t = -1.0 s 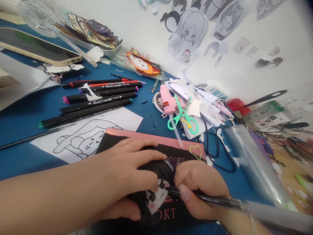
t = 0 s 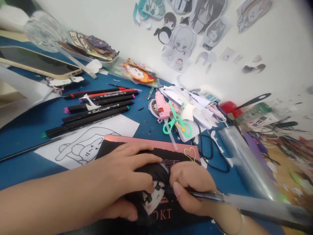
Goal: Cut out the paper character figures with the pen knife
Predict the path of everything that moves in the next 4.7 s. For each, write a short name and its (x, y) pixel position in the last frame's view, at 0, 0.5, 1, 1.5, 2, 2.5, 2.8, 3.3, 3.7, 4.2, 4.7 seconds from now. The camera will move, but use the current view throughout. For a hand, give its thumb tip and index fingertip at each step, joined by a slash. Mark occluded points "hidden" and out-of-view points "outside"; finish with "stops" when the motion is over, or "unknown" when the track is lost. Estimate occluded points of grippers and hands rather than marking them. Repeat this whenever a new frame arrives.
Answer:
clear and black pen knife: (232, 201) (197, 186) (177, 178) (177, 178) (176, 187) (183, 192) (183, 191) (210, 201) (232, 183) (225, 172) (217, 176)
left hand: (133, 213)/(147, 198) (128, 188)/(154, 177) (121, 186)/(145, 170) (126, 194)/(151, 176) (126, 191)/(156, 173) (125, 201)/(154, 173) (125, 197)/(157, 175) (129, 196)/(161, 179) (131, 195)/(153, 175) (132, 195)/(156, 178) (133, 198)/(152, 179)
right hand: (174, 183)/(192, 197) (183, 144)/(177, 147) (178, 142)/(172, 146) (198, 132)/(193, 143) (171, 152)/(169, 157) (170, 156)/(166, 158) (184, 157)/(174, 158) (186, 157)/(179, 160) (184, 155)/(180, 162) (174, 163)/(190, 180) (172, 166)/(187, 182)

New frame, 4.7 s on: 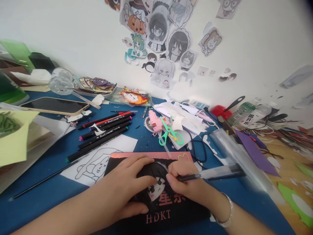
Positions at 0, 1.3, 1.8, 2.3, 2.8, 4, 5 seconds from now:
clear and black pen knife: (203, 174) (203, 174) (204, 174) (204, 175) (204, 177) (203, 187) (202, 188)
left hand: (139, 207)/(154, 187) (139, 206)/(153, 188) (140, 206)/(154, 188) (140, 204)/(154, 186) (140, 208)/(153, 190) (147, 205)/(157, 187) (146, 208)/(157, 188)
right hand: (166, 172)/(180, 184) (168, 173)/(180, 184) (170, 171)/(180, 184) (169, 172)/(181, 184) (168, 174)/(181, 185) (160, 183)/(175, 200) (160, 184)/(175, 200)

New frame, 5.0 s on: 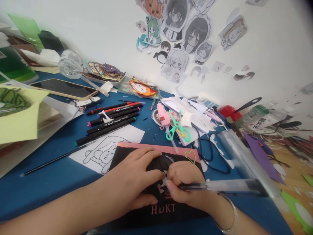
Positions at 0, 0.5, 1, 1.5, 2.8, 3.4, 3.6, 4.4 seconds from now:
clear and black pen knife: (211, 186) (213, 184) (213, 186) (212, 184) (211, 181) (218, 177) (217, 177) (215, 177)
right hand: (168, 177)/(183, 195) (167, 175)/(183, 194) (167, 175)/(181, 196) (168, 176)/(182, 195) (170, 174)/(186, 191) (177, 169)/(191, 186) stops

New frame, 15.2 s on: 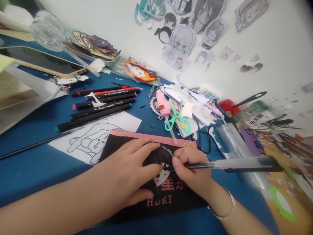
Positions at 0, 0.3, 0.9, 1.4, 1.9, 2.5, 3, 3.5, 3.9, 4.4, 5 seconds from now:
clear and black pen knife: (219, 164) (218, 164) (220, 163) (219, 161) (219, 161) (220, 182) (220, 182) (220, 182) stops
right hand: (173, 158)/(189, 172) (174, 158)/(189, 172) (175, 156)/(192, 172) (176, 155)/(191, 171) (175, 155)/(191, 170) (163, 167)/(184, 187) (165, 168)/(184, 186) stops

